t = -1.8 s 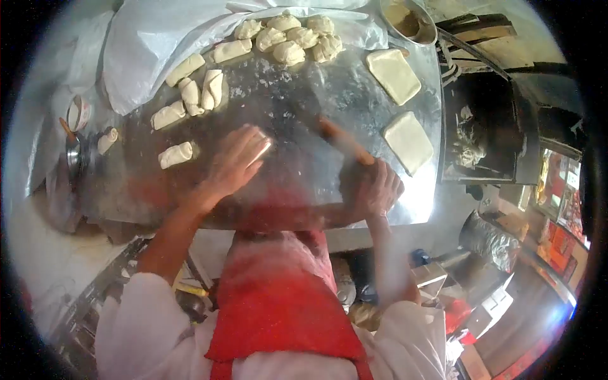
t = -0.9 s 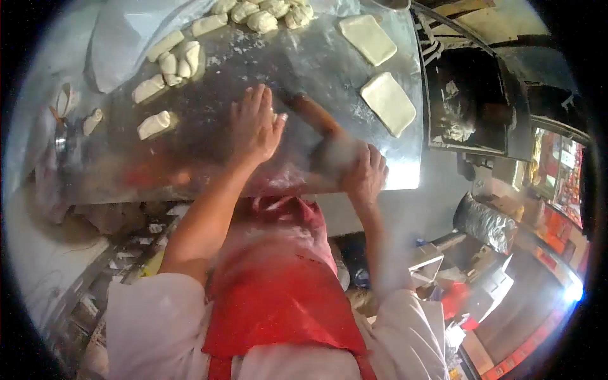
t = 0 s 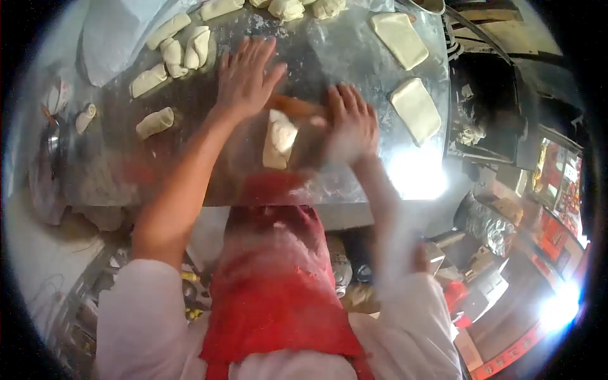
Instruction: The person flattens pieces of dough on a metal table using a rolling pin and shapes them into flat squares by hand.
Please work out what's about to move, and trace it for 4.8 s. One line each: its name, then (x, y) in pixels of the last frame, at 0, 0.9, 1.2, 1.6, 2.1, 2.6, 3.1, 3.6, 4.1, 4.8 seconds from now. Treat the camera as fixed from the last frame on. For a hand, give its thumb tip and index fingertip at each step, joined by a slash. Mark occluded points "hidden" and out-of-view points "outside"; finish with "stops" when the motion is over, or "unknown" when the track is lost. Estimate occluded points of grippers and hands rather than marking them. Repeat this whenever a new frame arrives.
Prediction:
wooden rolling pin: (295, 106) (310, 81) (320, 35) (320, 35) (320, 35) (320, 35) (307, 12) (374, 119) (334, 139) (292, 125)
pale dough piece: (279, 139) (279, 139) (285, 127) (287, 120) (285, 130) (318, 111) (307, 129) (295, 148) (289, 146) (287, 139)
left hand: (279, 68)/(275, 37) (267, 177)/(264, 157) (272, 147)/(268, 137) (281, 119)/(276, 99) (274, 154)/(282, 143) (314, 130)/(314, 105) (325, 150)/(327, 112) (330, 150)/(333, 103) (298, 117)/(283, 79) (284, 101)/(281, 65)
right hand: (314, 116)/(338, 84) (327, 127)/(337, 98) (283, 170)/(301, 137) (284, 148)/(318, 120) (293, 140)/(326, 112) (328, 112)/(337, 97) (336, 46)/(336, 27) (374, 156)/(386, 138) (360, 171)/(366, 150) (312, 107)/(331, 79)

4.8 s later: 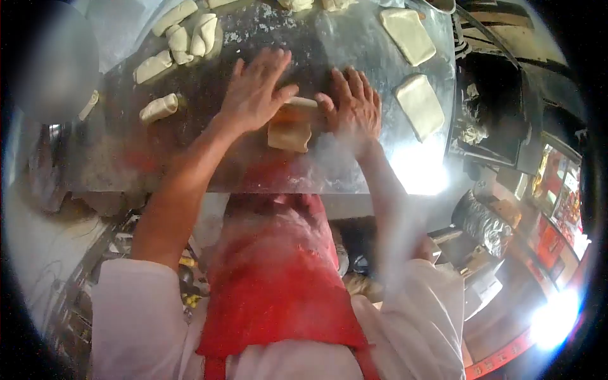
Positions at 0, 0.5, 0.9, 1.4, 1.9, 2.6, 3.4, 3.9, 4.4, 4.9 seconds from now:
wooden rolling pin: (296, 115) (315, 166) (324, 176) (317, 108) (319, 94) (338, 136) (326, 191) (296, 149) (297, 150) (305, 153)
pale dough piece: (291, 127) (296, 125) (309, 114) (286, 118) stops
left hand: (290, 90)/(287, 54) (282, 126)/(276, 116) (305, 148)/(314, 131) (296, 79)/(286, 45) (298, 78)/(280, 40) (310, 137)/(299, 95) (246, 150)/(245, 141) (270, 156)/(259, 111) (274, 174)/(259, 127) (284, 195)/(267, 141)
right hand: (317, 97)/(337, 70) (342, 162)/(335, 145) (338, 176)/(340, 158) (332, 102)/(343, 72) (331, 82)/(342, 48) (344, 141)/(352, 116) (348, 196)/(352, 178) (306, 169)/(333, 132) (307, 169)/(333, 137) (305, 183)/(338, 151)

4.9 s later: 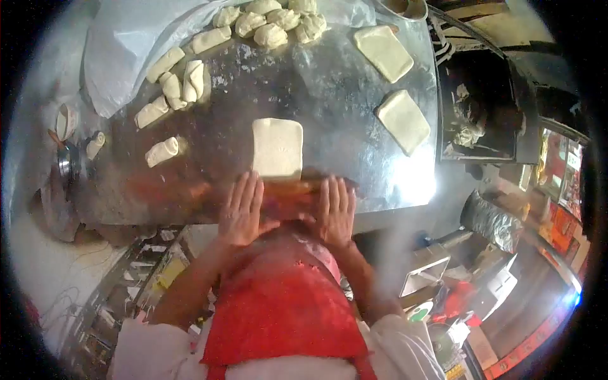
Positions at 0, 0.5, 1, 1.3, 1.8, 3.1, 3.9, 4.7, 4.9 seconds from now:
wooden rolling pin: (290, 187) (290, 185) (311, 214) (317, 209) (279, 191) (273, 182) (309, 183) (356, 189) (353, 188)
pale dough piece: (277, 149) (277, 149) (274, 149) (278, 168) (273, 155) (273, 155) (273, 152) (262, 155) (267, 156)
left hand: (280, 223)/(259, 176) (280, 219)/(263, 178) (266, 128)/(261, 118) (251, 151)/(253, 149) (236, 142)/(226, 120) (259, 194)/(248, 149) (250, 130)/(237, 103) (228, 181)/(224, 170) (266, 171)/(263, 137)
right hand: (298, 210)/(325, 178) (314, 202)/(324, 177) (339, 211)/(334, 198) (340, 214)/(338, 200) (301, 205)/(310, 178) (287, 201)/(316, 171) (324, 220)/(341, 197) (354, 225)/(363, 214) (350, 225)/(361, 213)

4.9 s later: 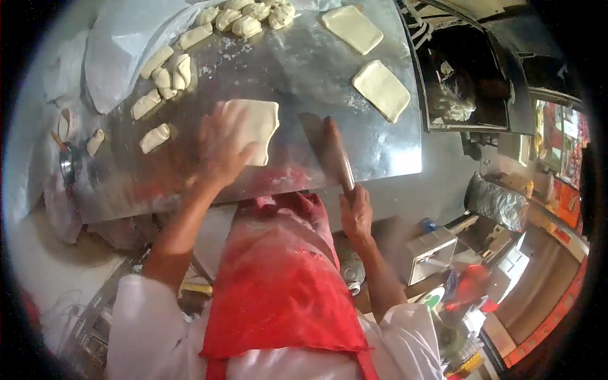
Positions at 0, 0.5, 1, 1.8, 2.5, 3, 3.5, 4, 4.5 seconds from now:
wooden rolling pin: (340, 160) (261, 123) (253, 168) (259, 167) (285, 183) (323, 180) (373, 173) (375, 164) (369, 171)
pale dough piece: (251, 131) (249, 133) (249, 133) (249, 133) (249, 133) (248, 136) (265, 119) (299, 77) (299, 77)
flat dough sheet: (381, 90) (381, 90) (381, 90) (381, 90) (381, 90) (381, 90) (381, 90) (380, 91) (352, 108)
left hand: (249, 142)/(242, 108) (237, 91)/(232, 67) (239, 183)/(224, 151) (237, 121)/(213, 84) (240, 203)/(235, 163) (238, 118)/(234, 92) (244, 84)/(243, 79) (366, 75)/(356, 64) (327, 98)/(319, 85)
right hand: (341, 197)/(351, 185) (281, 126)/(290, 98) (277, 188)/(287, 158) (295, 200)/(304, 185) (297, 219)/(307, 203) (328, 216)/(340, 214) (388, 202)/(395, 197) (390, 192)/(397, 183) (390, 197)/(396, 186)

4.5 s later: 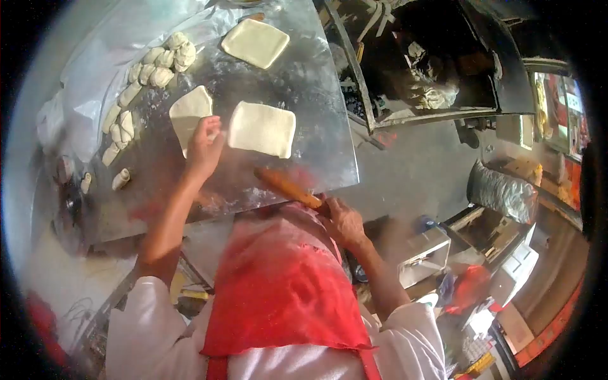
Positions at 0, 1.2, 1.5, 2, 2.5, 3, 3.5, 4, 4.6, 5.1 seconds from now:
wooden rolling pin: (293, 190) (264, 168) (316, 172) (328, 190) (331, 192) (329, 194) (260, 166) (195, 140) (197, 129) (207, 120)
pale dough piece: (191, 116) (191, 116) (201, 123) (244, 98) (278, 89) stops
flat dough sheet: (261, 129) (266, 131) (266, 131) (266, 131) (266, 130) (265, 124) (236, 79) stops
rolled dough piece: (129, 94) (129, 94) (129, 94) (129, 94) (129, 94) (129, 94) (129, 94) (129, 94) (129, 94) (131, 108)
rolled dough piece: (121, 179) (121, 179) (121, 179) (121, 179) (121, 179) (121, 179) (121, 179) (107, 171) (92, 182) (92, 182)
rolled dough piece: (110, 154) (110, 154) (110, 154) (110, 154) (110, 154) (110, 154) (110, 154) (110, 154) (94, 158) (90, 163)
rolled dough piece: (126, 126) (126, 126) (126, 126) (126, 126) (126, 126) (126, 126) (126, 126) (126, 126) (109, 153) (105, 152)
left hand: (224, 131)/(219, 117) (232, 182)/(223, 151) (183, 101)/(175, 92) (217, 75)/(222, 73) (240, 126)/(235, 120) (240, 104)/(243, 91) (153, 168)/(144, 155) (122, 173)/(115, 159) (113, 159)/(110, 137) (137, 115)/(134, 96)
right hand: (320, 215)/(328, 202) (294, 187)/(295, 169) (338, 208)/(345, 195) (345, 225)/(350, 209) (350, 226)/(355, 209) (348, 227)/(352, 212) (293, 201)/(294, 181) (213, 157)/(216, 138) (214, 148)/(220, 127) (225, 142)/(230, 123)

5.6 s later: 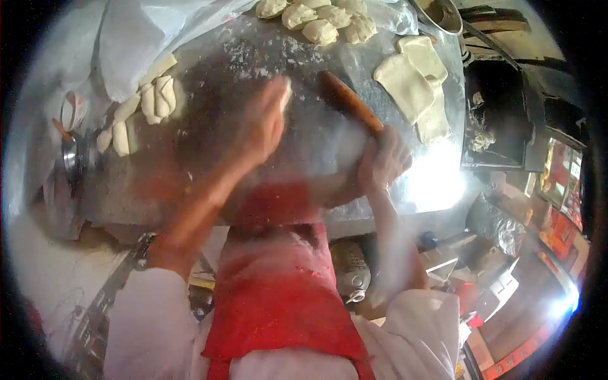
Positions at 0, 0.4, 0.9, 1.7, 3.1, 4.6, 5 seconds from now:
wooden rolling pin: (355, 106) (349, 131) (279, 144) (282, 119) (302, 51) (287, 35) (337, 119)
rolled dough piece: (283, 97) (273, 124) (262, 160) (262, 160) (270, 144) hidden (278, 167)
left hand: (277, 110)/(285, 81) (293, 149)/(281, 116) (260, 111)/(247, 80) (262, 87)/(249, 59) (269, 120)/(267, 99) (308, 144)/(307, 111) (307, 132)/(305, 98)
right hand: (371, 141)/(386, 126) (372, 168)/(383, 150) (310, 168)/(314, 142) (309, 140)/(311, 114) (271, 163)/(299, 144) (317, 73)/(319, 45) (358, 160)/(366, 136)

